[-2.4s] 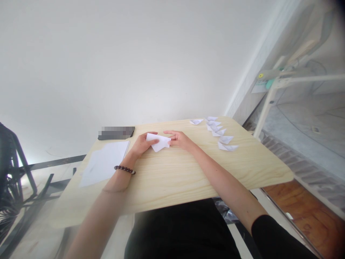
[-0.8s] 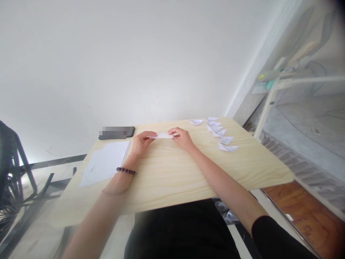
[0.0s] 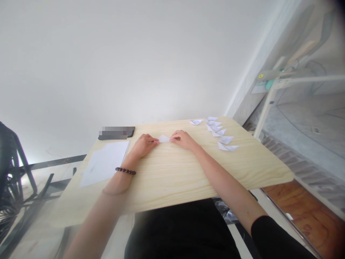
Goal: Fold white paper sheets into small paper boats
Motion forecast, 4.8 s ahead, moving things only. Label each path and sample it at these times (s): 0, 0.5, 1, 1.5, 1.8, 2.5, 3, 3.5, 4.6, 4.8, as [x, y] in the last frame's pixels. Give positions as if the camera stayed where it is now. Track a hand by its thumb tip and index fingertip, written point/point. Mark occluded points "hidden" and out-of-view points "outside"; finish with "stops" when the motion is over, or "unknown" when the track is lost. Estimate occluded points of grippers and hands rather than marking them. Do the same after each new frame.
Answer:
right hand: [171, 140]/[170, 141] [170, 140]/[167, 139] [169, 140]/[168, 140] [169, 139]/[168, 140] [170, 139]/[168, 140] [171, 139]/[170, 138] [162, 143]/[167, 133] [169, 142]/[170, 132] [176, 142]/[171, 133] [174, 142]/[170, 135]

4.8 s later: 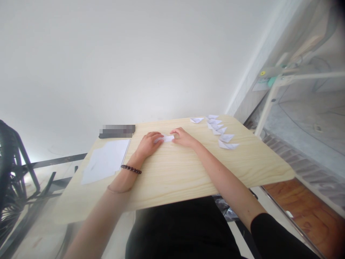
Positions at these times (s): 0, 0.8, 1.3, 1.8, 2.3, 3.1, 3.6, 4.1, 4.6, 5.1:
left hand: [162, 140]/[164, 137] [162, 140]/[164, 137] [163, 141]/[164, 140] [162, 140]/[163, 140] [163, 140]/[164, 140] [160, 140]/[162, 140] [160, 140]/[161, 140] [160, 139]/[160, 140] stops
right hand: [174, 140]/[170, 134] [172, 138]/[169, 136] [167, 140]/[165, 139] [166, 140]/[165, 140] [167, 139]/[166, 140] [167, 138]/[167, 139] [168, 138]/[167, 139] [170, 136]/[169, 137] stops

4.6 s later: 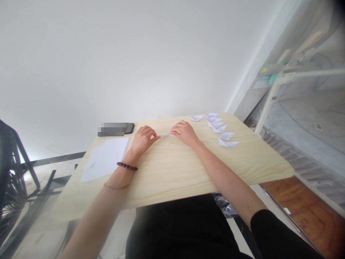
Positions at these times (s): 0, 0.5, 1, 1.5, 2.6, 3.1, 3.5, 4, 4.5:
left hand: [161, 138]/[156, 138] [160, 139]/[156, 137] [161, 141]/[161, 135] [161, 138]/[160, 134] [158, 135]/[158, 130] [160, 137]/[159, 132] stops
right hand: [171, 133]/[171, 134] [170, 135]/[170, 136] [168, 139]/[167, 136] [167, 138]/[167, 138] [171, 131]/[167, 130] [168, 134]/[164, 131] [168, 136]/[165, 135] stops

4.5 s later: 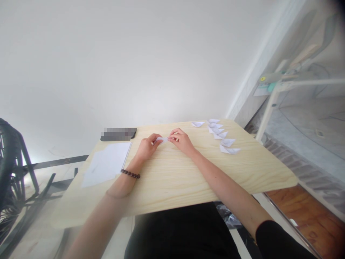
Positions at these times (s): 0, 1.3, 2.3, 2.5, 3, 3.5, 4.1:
partly folded white paper: [164, 139] [163, 138] [158, 148] [159, 148] [160, 147] [159, 148] [159, 151]
left hand: [162, 141]/[161, 139] [161, 141]/[161, 136] [163, 141]/[163, 143] [162, 141]/[163, 143] [163, 141]/[163, 142] [163, 141]/[164, 143] [166, 144]/[165, 146]
right hand: [170, 140]/[168, 140] [170, 139]/[169, 134] [167, 142]/[165, 143] [168, 143]/[165, 142] [170, 139]/[170, 141] [168, 143]/[169, 147] [168, 144]/[168, 149]

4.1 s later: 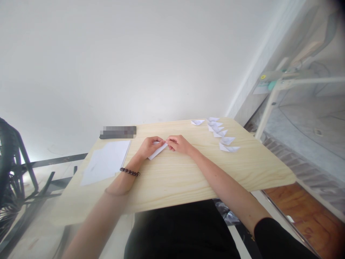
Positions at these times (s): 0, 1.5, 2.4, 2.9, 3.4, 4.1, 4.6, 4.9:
partly folded white paper: [158, 150] [158, 150] [158, 150] [158, 150] [157, 149] [164, 138] [166, 136] [166, 138]
left hand: [165, 142]/[164, 144] [165, 142]/[164, 145] [165, 142]/[164, 145] [165, 143]/[165, 146] [164, 142]/[163, 145] [164, 143]/[163, 132] [162, 141]/[160, 139] [163, 141]/[161, 138]
right hand: [168, 143]/[168, 147] [169, 145]/[167, 147] [169, 145]/[168, 149] [169, 144]/[170, 150] [169, 145]/[167, 147] [171, 137]/[169, 137] stops

